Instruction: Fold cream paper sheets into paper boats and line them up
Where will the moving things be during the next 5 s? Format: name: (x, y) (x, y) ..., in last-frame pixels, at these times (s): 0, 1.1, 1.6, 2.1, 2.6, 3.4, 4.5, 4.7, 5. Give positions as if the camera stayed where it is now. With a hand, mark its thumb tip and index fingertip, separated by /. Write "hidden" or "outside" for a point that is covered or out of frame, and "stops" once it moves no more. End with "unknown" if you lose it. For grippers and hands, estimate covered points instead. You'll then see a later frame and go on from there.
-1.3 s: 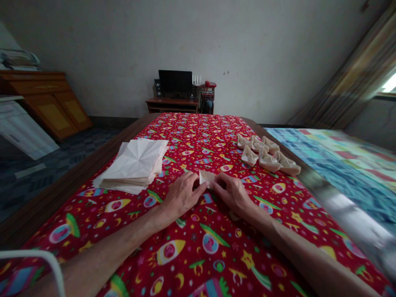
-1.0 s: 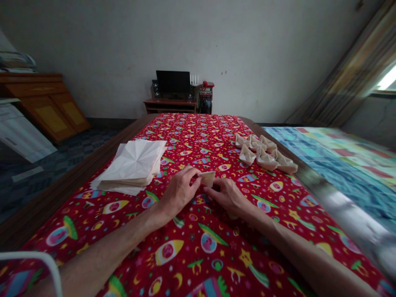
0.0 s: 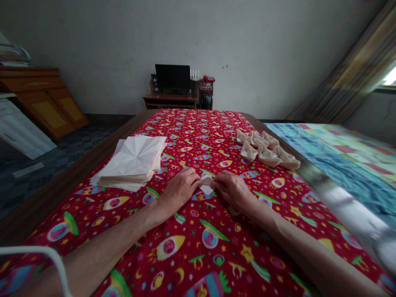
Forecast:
cream paper boat: (207, 185) (206, 185) (206, 185) (205, 185) (209, 184) (209, 170) (216, 175) (216, 176) (211, 174)
left hand: (202, 182)/(200, 185) (201, 181)/(196, 187) (202, 184)/(196, 185) (201, 175)/(198, 181) (210, 176)/(208, 178) (192, 166)/(192, 169) (209, 186)/(217, 174) (211, 188)/(217, 176) (212, 189)/(218, 177)
right hand: (214, 183)/(215, 189) (211, 182)/(215, 186) (210, 184)/(215, 185) (214, 185)/(215, 188) (212, 179)/(213, 179) (227, 167)/(226, 170) (227, 172)/(225, 175) (227, 173)/(223, 171) (217, 189)/(209, 176)

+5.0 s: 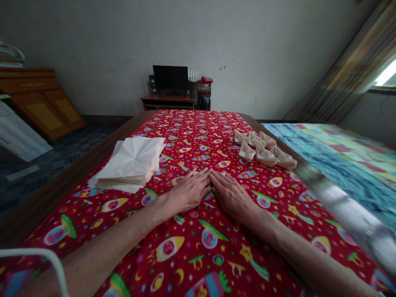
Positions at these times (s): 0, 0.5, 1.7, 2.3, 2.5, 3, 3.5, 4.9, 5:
cream paper boat: (209, 175) (208, 177) (202, 171) (210, 188) (211, 188) (213, 187) (210, 183) (249, 143) (249, 142)
left hand: (211, 190)/(216, 178) (198, 189)/(203, 180) (205, 173)/(204, 175) (204, 182)/(208, 181) (205, 182)/(210, 179) (215, 181)/(214, 175) (212, 175)/(210, 168) (201, 181)/(209, 181) (201, 181)/(209, 181)
right hand: (216, 189)/(208, 176) (219, 193)/(214, 182) (213, 185)/(213, 189) (214, 183)/(216, 189) (217, 184)/(220, 189) (213, 184)/(222, 191) (215, 184)/(212, 187) (254, 141)/(253, 145) (254, 141)/(253, 145)

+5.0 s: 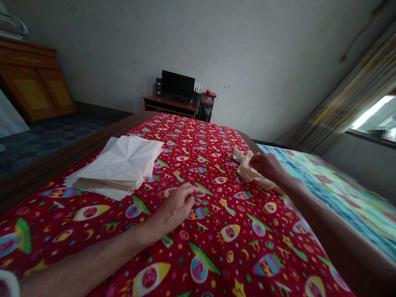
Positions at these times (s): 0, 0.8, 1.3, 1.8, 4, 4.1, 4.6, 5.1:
cream paper boat: (247, 162) (247, 164) (246, 167) (245, 167) (247, 171) stops
creased cream paper sheet: (127, 158) (127, 158) (127, 158) (127, 158) (129, 159) (130, 158) (191, 182) (202, 188)
left hand: (196, 196)/(205, 197) (238, 183)/(248, 177) (240, 185)/(252, 179) (238, 186)/(247, 186) (126, 164)/(123, 170) (128, 165)/(128, 169) (195, 203)/(189, 206) (211, 217)/(206, 216)
right hand: (253, 162)/(251, 165) (252, 164)/(248, 165) (252, 169)/(249, 172) (252, 167)/(250, 173) (227, 196)/(229, 203) (227, 196)/(229, 202) (224, 201)/(220, 191) (222, 208)/(213, 207)

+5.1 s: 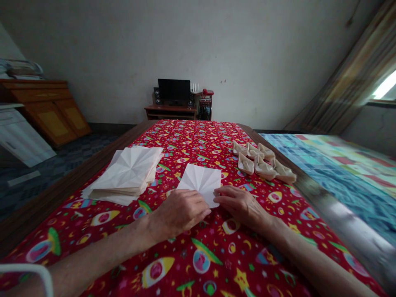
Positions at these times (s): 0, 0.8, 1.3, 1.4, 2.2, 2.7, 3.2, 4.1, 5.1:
left hand: (210, 212)/(206, 212) (176, 201)/(190, 202) (182, 200)/(182, 208) (182, 198)/(179, 206) (185, 190)/(176, 199) (188, 185)/(194, 181) (203, 211)/(210, 198) (201, 202)/(208, 192) (213, 212)/(217, 196)
right hand: (222, 203)/(214, 202) (231, 206)/(221, 205) (226, 204)/(223, 208) (225, 199)/(227, 209) (222, 193)/(227, 201) stops

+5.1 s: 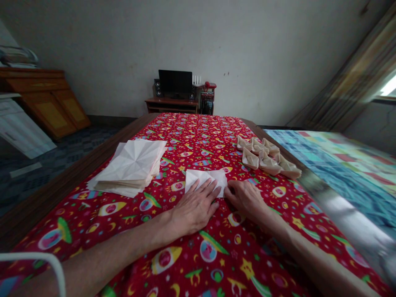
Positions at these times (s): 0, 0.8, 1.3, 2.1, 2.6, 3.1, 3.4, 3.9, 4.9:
creased cream paper sheet: (206, 183) (207, 182) (206, 184) (205, 183) (207, 181) (208, 187) (210, 192) (211, 186) (210, 186)
left hand: (219, 205)/(222, 189) (213, 214)/(217, 193) (199, 212)/(200, 193) (194, 191)/(193, 175) (180, 185)/(194, 176) (193, 194)/(201, 194) (203, 206)/(207, 201) (195, 189)/(199, 175) (208, 204)/(216, 193)
right hand: (226, 188)/(231, 196) (222, 222)/(215, 193) (225, 207)/(217, 194) (213, 195)/(209, 187) (209, 198)/(205, 200) (224, 195)/(217, 193) (229, 207)/(218, 208) (224, 191)/(226, 199) (224, 186)/(226, 185)

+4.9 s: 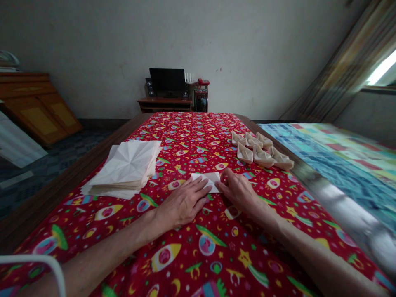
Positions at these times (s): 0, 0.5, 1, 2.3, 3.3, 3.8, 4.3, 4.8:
creased cream paper sheet: (206, 182) (205, 183) (205, 183) (212, 170) (209, 180) stops
left hand: (205, 200)/(213, 188) (206, 205)/(214, 192) (194, 204)/(204, 194) (187, 181)/(194, 178) (201, 196)/(200, 201) (198, 190)/(195, 196) stops
right hand: (220, 182)/(222, 180) (211, 210)/(207, 184) (219, 212)/(214, 187) (224, 177)/(227, 181) (220, 196)/(218, 198) (223, 197)/(218, 199) (225, 204)/(214, 196) (224, 209)/(215, 201)

